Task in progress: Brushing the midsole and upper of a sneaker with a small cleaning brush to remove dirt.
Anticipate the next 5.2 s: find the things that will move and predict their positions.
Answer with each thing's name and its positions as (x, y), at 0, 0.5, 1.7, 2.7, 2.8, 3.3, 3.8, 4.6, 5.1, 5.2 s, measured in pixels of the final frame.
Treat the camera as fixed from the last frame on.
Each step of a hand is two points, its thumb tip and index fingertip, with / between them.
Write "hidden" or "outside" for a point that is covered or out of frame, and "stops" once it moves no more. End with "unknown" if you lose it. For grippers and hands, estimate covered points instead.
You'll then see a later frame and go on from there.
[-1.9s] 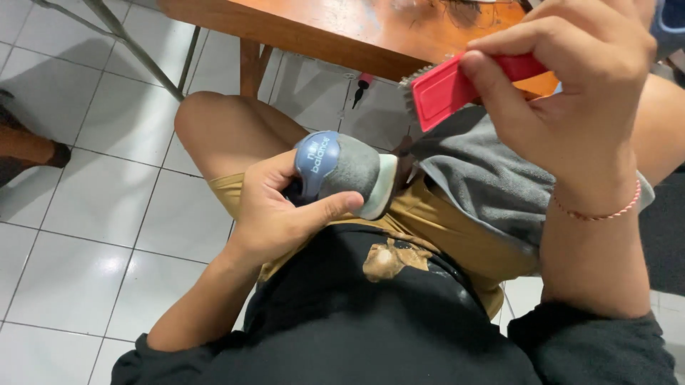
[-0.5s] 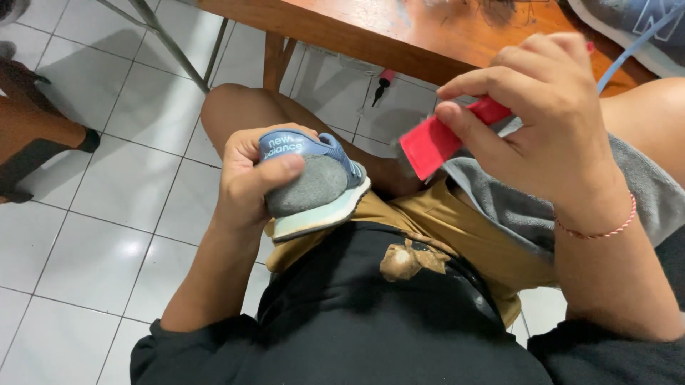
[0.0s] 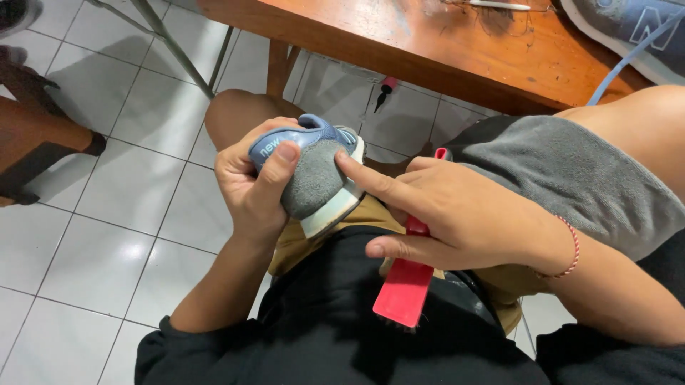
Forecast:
blue and gray sneaker: (312, 176) (328, 146) (322, 154) (370, 229) stops
red cleaning brush: (415, 255) (448, 209) (441, 190) (442, 174) (452, 155) (432, 183) (459, 134) (428, 181) (441, 163) (456, 138)
left hand: (293, 146)/(308, 145) (334, 174)/(321, 122) (330, 160)/(318, 110) (399, 171)/(397, 198) (398, 170)/(400, 195) (399, 172)/(398, 197) (389, 165)/(402, 178) (392, 167)/(405, 178) (390, 166)/(403, 176) (388, 165)/(400, 176)
right hand: (371, 249)/(340, 160) (408, 187)/(382, 125) (410, 166)/(415, 128) (427, 157)/(443, 177) (425, 144)/(451, 156) (416, 162)/(438, 179) (421, 128)/(450, 151) (403, 160)/(427, 166) (412, 154)/(442, 170) (415, 134)/(446, 146)

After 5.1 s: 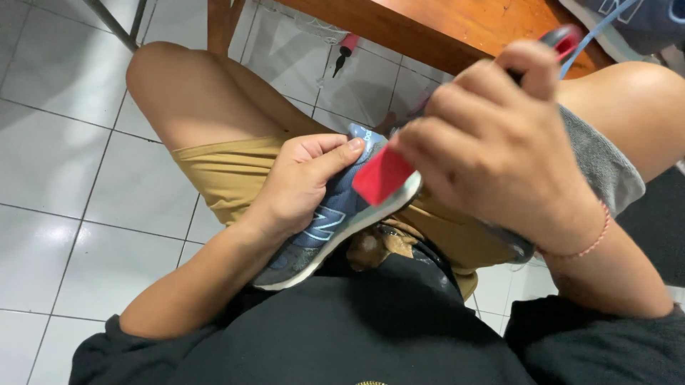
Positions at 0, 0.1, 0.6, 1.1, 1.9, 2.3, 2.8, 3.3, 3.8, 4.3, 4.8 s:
blue and gray sneaker: (336, 214) (338, 213) (342, 212) (347, 212) (322, 165) (327, 187) (351, 217) (349, 205) (349, 206) (342, 197) (346, 195)
red cleaning brush: (426, 144) (444, 116) (509, 57) (508, 75) (476, 86) (368, 119) (454, 210) (423, 228) (498, 107) (438, 191) (416, 215)
left hand: (362, 145)/(376, 155) (361, 143)/(372, 155) (363, 147)/(365, 170) (387, 195)/(369, 178) (354, 176)/(312, 162) (363, 270)/(292, 244) (344, 173)/(331, 207) (349, 181)/(337, 212) (326, 169)/(314, 209) (318, 160)/(322, 193) (312, 167)/(316, 200)
right hand: (393, 133)/(426, 153) (398, 110)/(432, 125) (486, 28)/(516, 47) (499, 41)/(515, 62) (462, 158)/(467, 142) (448, 188)/(386, 195) (465, 203)/(475, 176) (438, 192)/(457, 190) (458, 115)/(477, 129) (439, 152)/(450, 154) (414, 215)/(422, 199)

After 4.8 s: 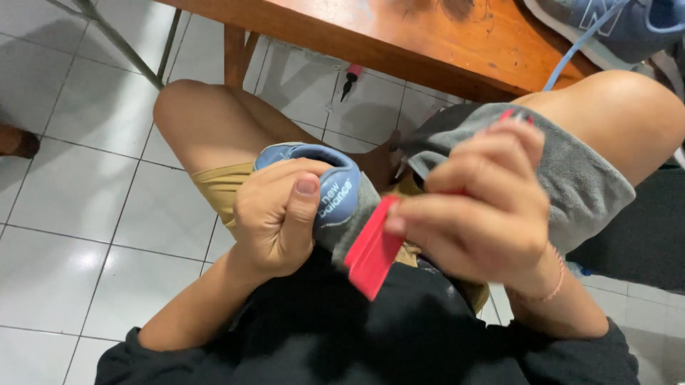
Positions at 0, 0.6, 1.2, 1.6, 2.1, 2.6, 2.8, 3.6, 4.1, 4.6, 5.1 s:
blue and gray sneaker: (337, 203) (339, 217) (331, 213) (326, 210) (312, 214) (312, 204) (309, 201) (277, 160) (304, 171) (344, 179) (377, 196)
red cleaning brush: (398, 219) (442, 194) (420, 164) (418, 153) (457, 228) (385, 268) (383, 273) (424, 257) (434, 206) (410, 249) (432, 279)
left hand: (305, 179)/(313, 210) (295, 178)/(317, 207) (294, 206)/(311, 228) (277, 203)/(301, 222) (255, 195)/(287, 220) (248, 172)/(292, 197) (247, 170)/(293, 189) (261, 229)/(277, 219) (371, 265)/(333, 226) (368, 215)/(328, 160) (339, 235)/(326, 197)
right hand: (395, 218)/(404, 205) (430, 164)/(446, 167) (403, 167)/(411, 170) (399, 155)/(409, 159) (434, 157)/(412, 144) (363, 246)/(337, 182) (360, 258)/(339, 185) (380, 212)/(350, 203) (399, 177)/(366, 151) (374, 232)/(382, 119) (389, 237)/(400, 146)

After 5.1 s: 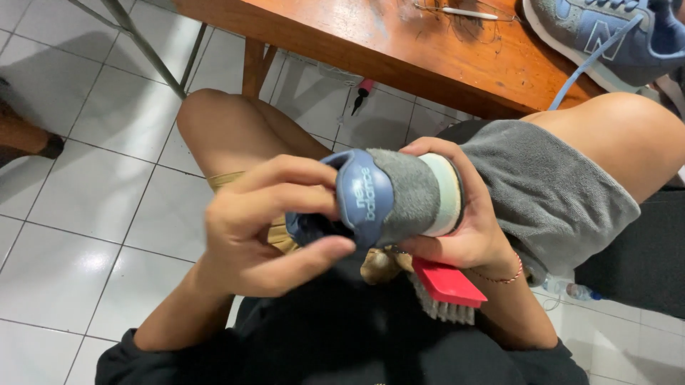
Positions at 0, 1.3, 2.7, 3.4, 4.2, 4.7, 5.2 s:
blue and gray sneaker: (385, 198) (360, 191) (376, 201) (372, 202) stops
red cleaning brush: (437, 278) (480, 179) (440, 184) (431, 195) (426, 197) (457, 155) (462, 155)
left hand: (350, 232)/(338, 195) (339, 171)/(348, 158) (369, 179)/(366, 171) (366, 175)/(363, 169) (357, 173)/(358, 169) (351, 173)/(353, 169) (358, 175)/(354, 168)
right hand: (396, 236)/(408, 151) (473, 140)/(492, 141) (433, 162)/(439, 171) (418, 154)/(450, 172) (419, 165)/(431, 172) (425, 150)/(449, 159) (431, 139)/(452, 162)

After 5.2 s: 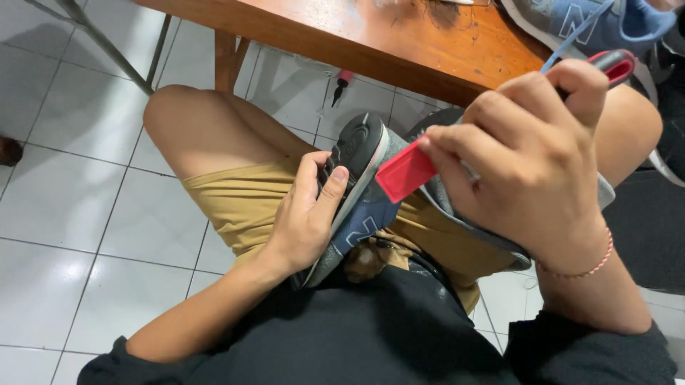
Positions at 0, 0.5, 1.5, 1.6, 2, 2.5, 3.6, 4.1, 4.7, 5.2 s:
blue and gray sneaker: (351, 200) (355, 200) (373, 221) (368, 220) (372, 223) (378, 221) (376, 226) (377, 230) (387, 239) (383, 237)
red cleaning brush: (444, 150) (411, 198) (504, 124) (483, 183) (490, 216) (464, 220) (474, 214) (461, 198) (493, 145) (480, 142)
left hand: (339, 173)/(335, 165) (339, 178)/(334, 164) (350, 217)/(359, 180) (352, 219)/(360, 181) (360, 234)/(368, 188) (373, 234)/(366, 183) (363, 236)/(369, 190) (348, 234)/(367, 187) (346, 246)/(370, 197) (348, 248)/(371, 197)
right hand: (411, 134)/(435, 157) (394, 166)/(426, 175) (469, 119)/(495, 127) (464, 145)/(490, 150) (478, 172)/(497, 171) (458, 200)/(473, 209) (461, 170)/(476, 163) (452, 174)/(462, 172) (464, 129)/(480, 139) (462, 118)/(481, 132)

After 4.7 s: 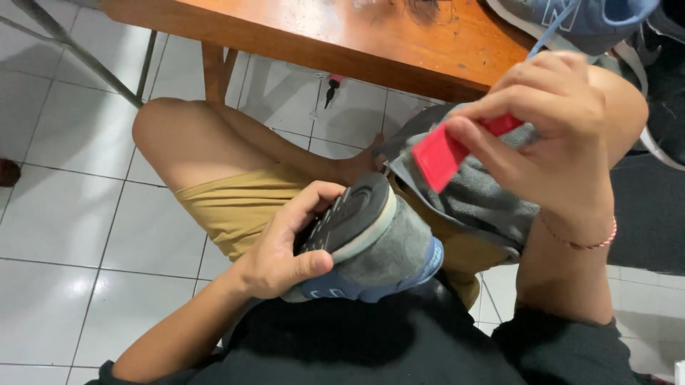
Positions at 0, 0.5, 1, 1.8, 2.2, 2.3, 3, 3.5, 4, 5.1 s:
blue and gray sneaker: (369, 241) (366, 239) (341, 219) (291, 217) (300, 255) (295, 257) (298, 271) (316, 280) (311, 285) (291, 237)
red cleaning brush: (471, 139) (459, 137) (491, 141) (465, 160) (396, 248) (415, 178) (392, 202) (410, 165) (412, 233) (404, 280)
left hand: (325, 251)/(353, 198) (327, 252)/(354, 198) (279, 234)/(326, 175) (256, 150)/(320, 156) (299, 167)/(327, 184) (308, 176)/(330, 195) (338, 204)/(324, 230) (339, 213)/(337, 247) (339, 219)/(337, 255) (286, 148)/(310, 160)
right hand: (441, 124)/(459, 133) (439, 113)/(460, 127) (482, 111)/(494, 124) (457, 138)/(470, 133) (382, 239)/(378, 230) (393, 200)/(398, 188) (376, 201)/(393, 191) (383, 156)/(399, 152) (392, 206)/(403, 197) (362, 273)/(341, 182)

